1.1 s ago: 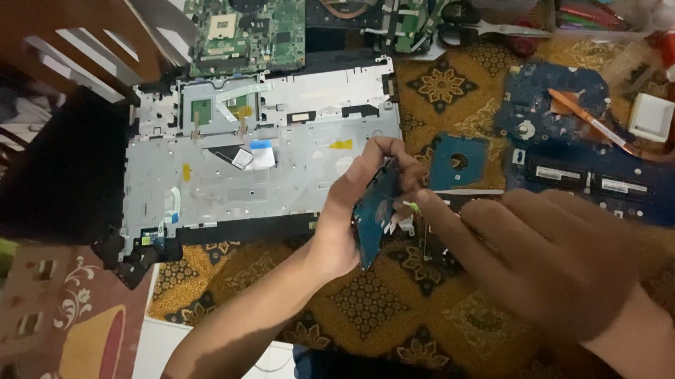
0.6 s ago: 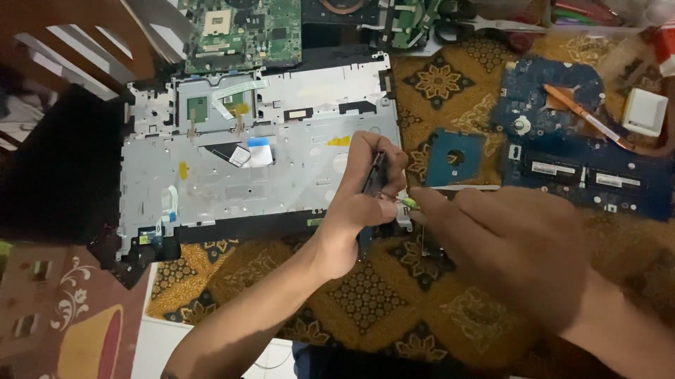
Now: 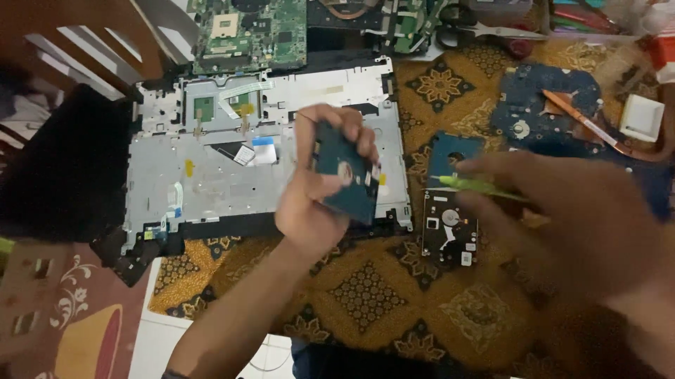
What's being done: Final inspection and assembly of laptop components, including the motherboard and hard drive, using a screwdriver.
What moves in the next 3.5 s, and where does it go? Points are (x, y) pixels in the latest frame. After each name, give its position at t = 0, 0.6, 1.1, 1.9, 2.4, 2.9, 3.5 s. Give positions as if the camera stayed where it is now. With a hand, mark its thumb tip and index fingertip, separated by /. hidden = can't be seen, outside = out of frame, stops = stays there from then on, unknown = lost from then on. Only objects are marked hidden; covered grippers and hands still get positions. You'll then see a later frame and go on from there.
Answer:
laptop hard drive with blue circuit board: (345, 174) (373, 168) (375, 165) (385, 175) (387, 176) (389, 179) (388, 185)
green and black screwdriver: (480, 188) (454, 150) (544, 176) (471, 188) (465, 189) (429, 183) (425, 194)
left hand: (343, 183)/(340, 133) (345, 144)/(356, 129) (358, 140)/(394, 112) (349, 164)/(419, 127) (356, 171)/(421, 132) (363, 173)/(423, 133) (405, 201)/(426, 160)
right hand: (468, 206)/(459, 164) (447, 168)/(445, 192) (521, 187)/(521, 166) (469, 215)/(461, 179) (456, 207)/(447, 179) (464, 211)/(443, 183) (443, 221)/(430, 183)

